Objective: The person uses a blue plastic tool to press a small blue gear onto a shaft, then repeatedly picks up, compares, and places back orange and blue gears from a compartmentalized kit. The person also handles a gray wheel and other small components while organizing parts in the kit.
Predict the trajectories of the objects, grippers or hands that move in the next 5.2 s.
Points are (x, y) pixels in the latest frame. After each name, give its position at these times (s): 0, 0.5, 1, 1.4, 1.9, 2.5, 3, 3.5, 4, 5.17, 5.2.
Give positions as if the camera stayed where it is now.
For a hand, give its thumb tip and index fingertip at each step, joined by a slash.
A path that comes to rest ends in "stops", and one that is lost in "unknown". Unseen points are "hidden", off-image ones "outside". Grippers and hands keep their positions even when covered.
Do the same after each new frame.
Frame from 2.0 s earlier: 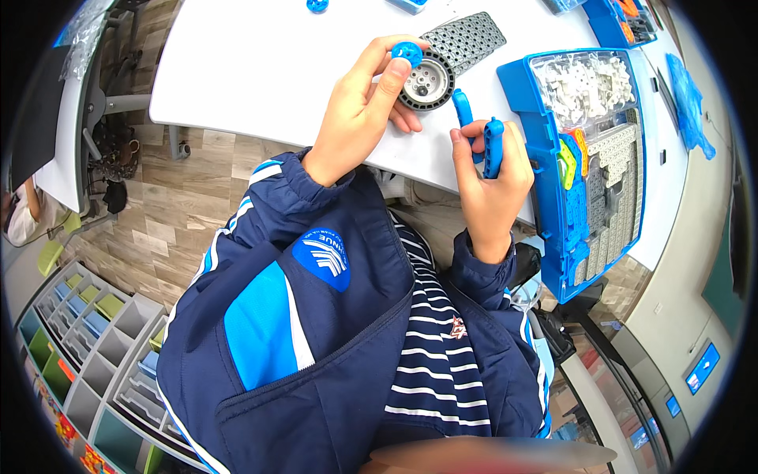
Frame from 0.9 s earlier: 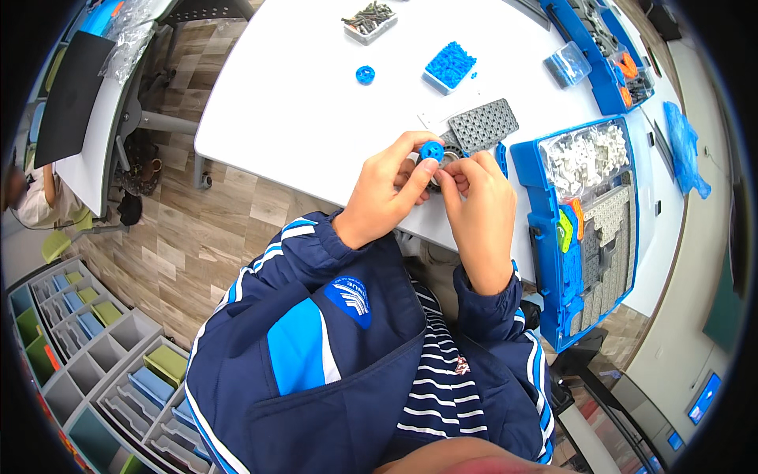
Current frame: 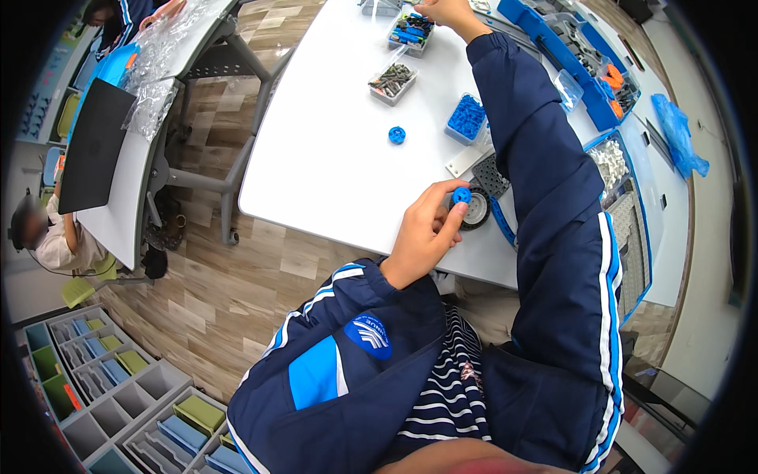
blue and gray plastic pliers: (502, 222) (502, 222) (513, 223) (537, 234) (542, 246) (544, 238) (540, 224) (546, 238) (548, 243) (552, 240) (553, 238)
small blue round gear hub: (461, 196) (438, 182) (451, 189) (454, 194) (481, 215) (484, 224) (459, 204) (441, 187) (456, 148) (497, 210) (498, 210)
left hand: (465, 207)/(465, 188) (440, 190)/(441, 164) (448, 197)/(451, 171) (457, 206)/(456, 177) (477, 231)/(484, 197) (480, 234)/(489, 208) (458, 208)/(465, 192) (475, 195)/(471, 189) (459, 134)/(473, 122) (500, 217)/(502, 200) (502, 219)/(505, 201)
right hand: (416, 4)/(429, 5) (533, 62)/(541, 60) (505, 239)/(519, 231) (526, 243)/(528, 223) (519, 268)/(571, 228) (544, 249)/(558, 213) (565, 226)/(555, 201) (553, 249)/(567, 210) (542, 258)/(571, 217) (541, 244)/(571, 223) (553, 241)/(572, 220)

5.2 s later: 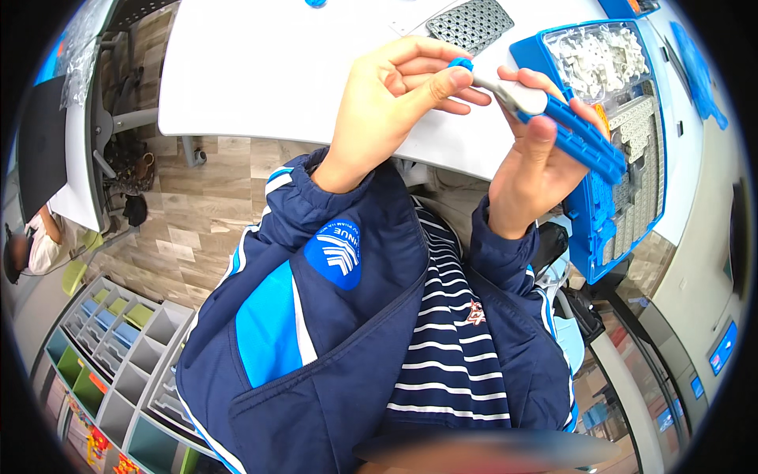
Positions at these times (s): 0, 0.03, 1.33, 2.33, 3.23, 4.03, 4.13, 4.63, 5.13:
blue and gray plastic pliers: (547, 114) (549, 111) (565, 131) (561, 140) (563, 140) (624, 162) (609, 151) (584, 149) (566, 148)
small blue round gear hub: (461, 66) (461, 66) hidden (480, 67) (479, 71) (389, 30) (386, 23) outside outside
tiny blue pin: hidden hidden hidden hidden hidden (581, 118) (553, 110) hidden hidden
left hand: (463, 74)/(470, 55) (467, 76)/(474, 57) outside (473, 69)/(489, 48) (473, 55)/(502, 77) (392, 10)/(419, 37) (435, 46)/(455, 67) outside outside
right hand: (529, 118)/(577, 98) (550, 116)/(578, 96) (549, 135)/(583, 101) (516, 131)/(587, 115) (518, 142)/(594, 121) (653, 196)/(645, 149) (642, 185)/(629, 134) (570, 154)/(609, 128) (541, 155)/(593, 119)

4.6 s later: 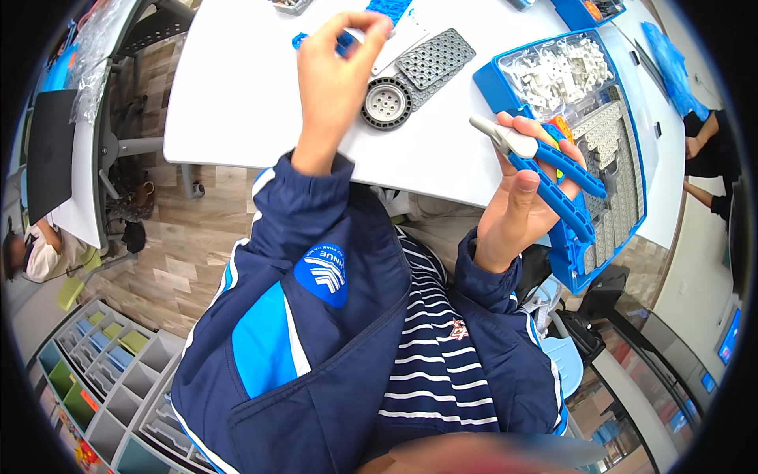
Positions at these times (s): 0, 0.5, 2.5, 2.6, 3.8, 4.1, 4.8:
blue and gray plastic pliers: (539, 161) (521, 163) (554, 161) (553, 158) hidden (602, 69) (479, 141)
small blue round gear hub: (345, 43) (334, 29) (425, 115) (422, 113) hidden hidden hidden
left hand: (390, 26)/(382, 26) (347, 17)/outside (458, 120)/(466, 112) (455, 116)/(460, 109) outside outside (442, 131)/(446, 109)
right hand: (521, 167)/(565, 138) (493, 172)/(548, 132) (549, 174)/(583, 148) (536, 169)/(580, 141) outside (584, 89)/(606, 54) (462, 138)/(477, 110)

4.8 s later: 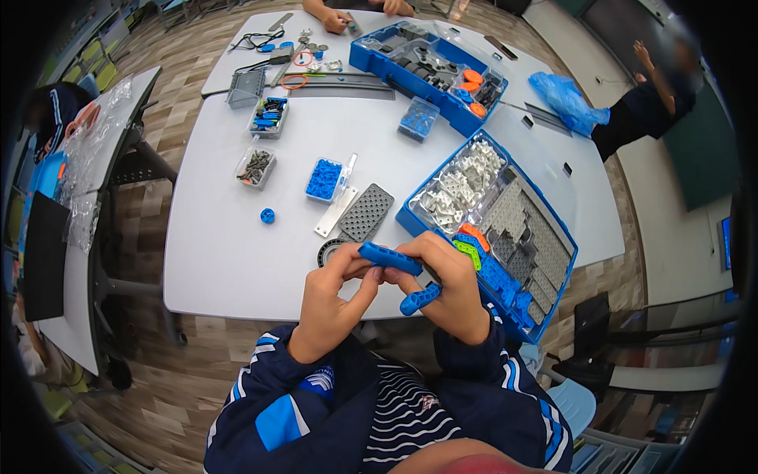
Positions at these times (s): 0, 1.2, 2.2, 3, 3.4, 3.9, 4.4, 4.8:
blue and gray plastic pliers: (403, 273) (376, 323) hidden (376, 323) stops
small blue disc: hidden hidden hidden hidden hidden (474, 67) (447, 145) (447, 145)
left hand: (378, 273)/(377, 257) (450, 78)/(456, 71) (452, 88)/(455, 84) (450, 81)/(442, 90) (455, 98)/(442, 90) (449, 61)/(452, 64) (453, 88)/(458, 85) (455, 91)/(450, 85)
right hand: (391, 275)/(396, 253) (389, 313)/(386, 301) unknown

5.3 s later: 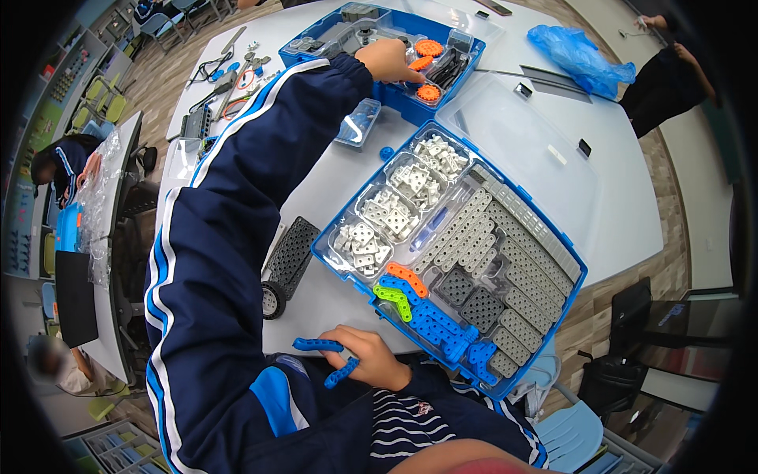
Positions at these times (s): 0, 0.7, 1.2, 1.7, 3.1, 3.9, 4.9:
blue and gray plastic pliers: (328, 358) (341, 342) (357, 328) (325, 298) (320, 309) stops
small blue disc: hidden hidden hidden hidden (434, 53) (386, 182) (386, 182)
orange gear: (420, 63) (420, 63) (420, 63) (432, 64) (404, 39) (404, 35) (397, 31)
orange gear: (429, 49) (429, 49) (429, 49) (429, 49) (429, 49) (436, 53) (455, 26)
large blue gear: hidden hidden hidden hidden hidden (432, 61) (446, 31)
left hand: (421, 82)/(393, 75) (407, 79)/(406, 70) (409, 50)/(403, 51) (433, 69)/(414, 60) (399, 25)/(392, 36) (395, 25)/(396, 35) (385, 21)/(393, 34)
right hand: (326, 353)/(323, 344) (331, 352)/(329, 343) (342, 353)/(343, 312) (356, 361)/(346, 316) (433, 51)/(438, 50) (431, 51)/(437, 34) (442, 23)/(443, 26)

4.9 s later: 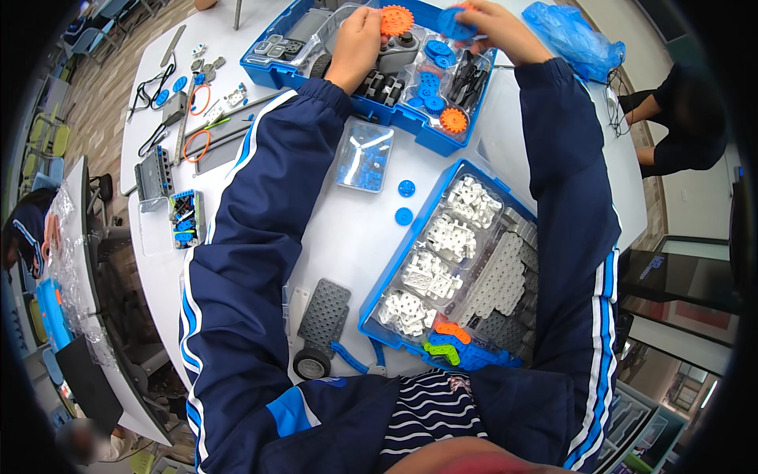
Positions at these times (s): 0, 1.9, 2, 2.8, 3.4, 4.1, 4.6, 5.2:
orange gear: (394, 21) (385, 22) (385, 22) (395, 22) (392, 22) (390, 29) (395, 44) (383, 100)
orange gear: (467, 17) (403, 24) (403, 24) (414, 26) (442, 53) (439, 52) (484, 30) (481, 84)
large blue gear: (456, 24) (392, 39) (392, 39) (401, 43) (400, 47) (397, 50) (395, 72) (381, 134)
medium blue gear: (438, 50) (436, 55) (435, 55) (442, 57) hidden hidden hidden (493, 102)
left hand: (378, 9)/(385, 22) (372, 14)/(391, 16) (372, 13)/(392, 15) (379, 10)/(400, 16) (374, 11)/(393, 15) (374, 13)/(390, 20) (384, 24)/(389, 45) (380, 72)/(380, 93)
right hand: (454, 14)/(450, 15) (440, 52)/(444, 42) (442, 54)/(446, 43) (429, 24)/(420, 28) (451, 41)/(448, 38) (440, 40)/(440, 35) (492, 23)/(488, 22) (488, 74)/(479, 74)

